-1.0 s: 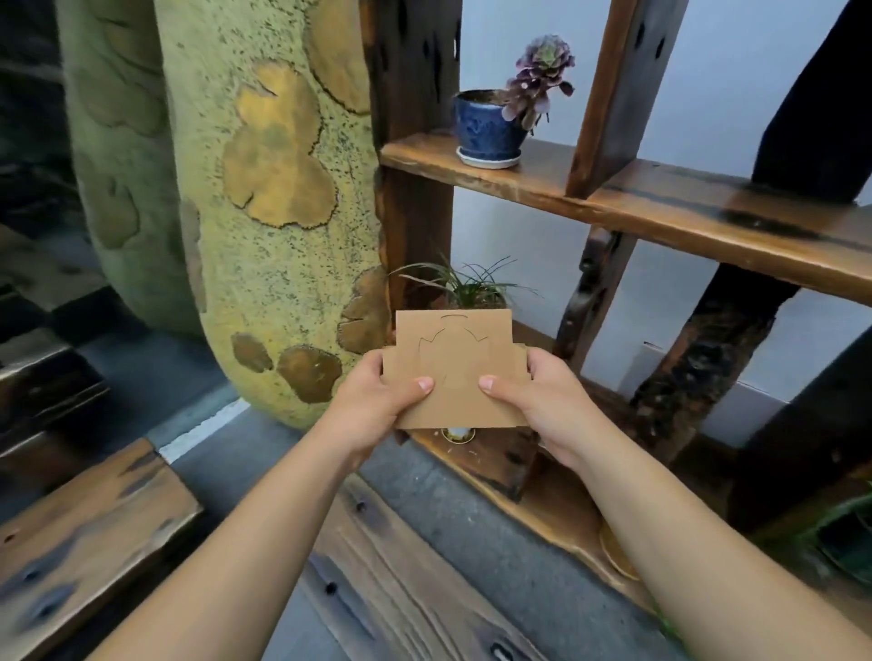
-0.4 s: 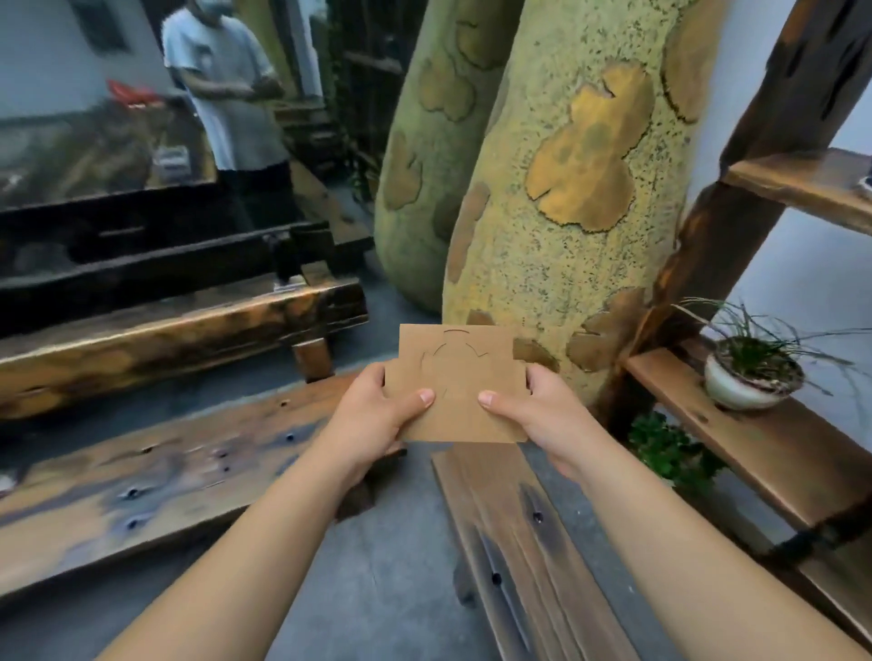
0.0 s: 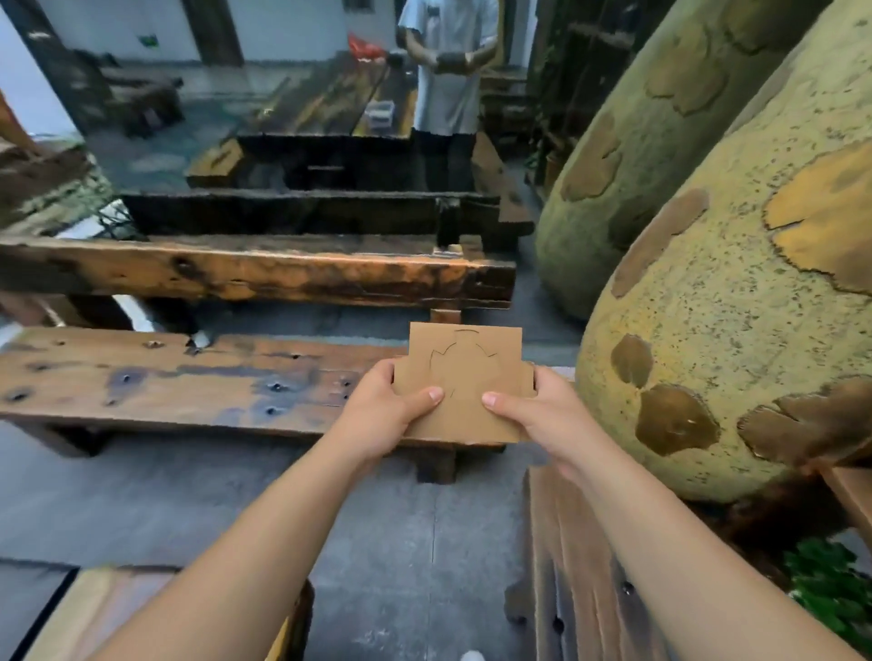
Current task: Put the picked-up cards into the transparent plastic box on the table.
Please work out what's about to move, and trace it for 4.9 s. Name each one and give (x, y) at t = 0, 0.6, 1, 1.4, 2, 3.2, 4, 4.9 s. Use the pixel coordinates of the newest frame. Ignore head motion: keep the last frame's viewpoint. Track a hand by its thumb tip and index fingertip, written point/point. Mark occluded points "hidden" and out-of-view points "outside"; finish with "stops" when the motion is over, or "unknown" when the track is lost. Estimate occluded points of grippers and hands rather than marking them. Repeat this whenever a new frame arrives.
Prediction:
stack of brown cardboard cards: (463, 383) (230, 483) outside outside outside outside outside outside
left hand: (443, 388)/(419, 366) (210, 511)/(174, 513) outside outside outside outside outside outside
right hand: (480, 394)/(496, 370) (255, 483)/(256, 454) outside outside outside outside outside outside

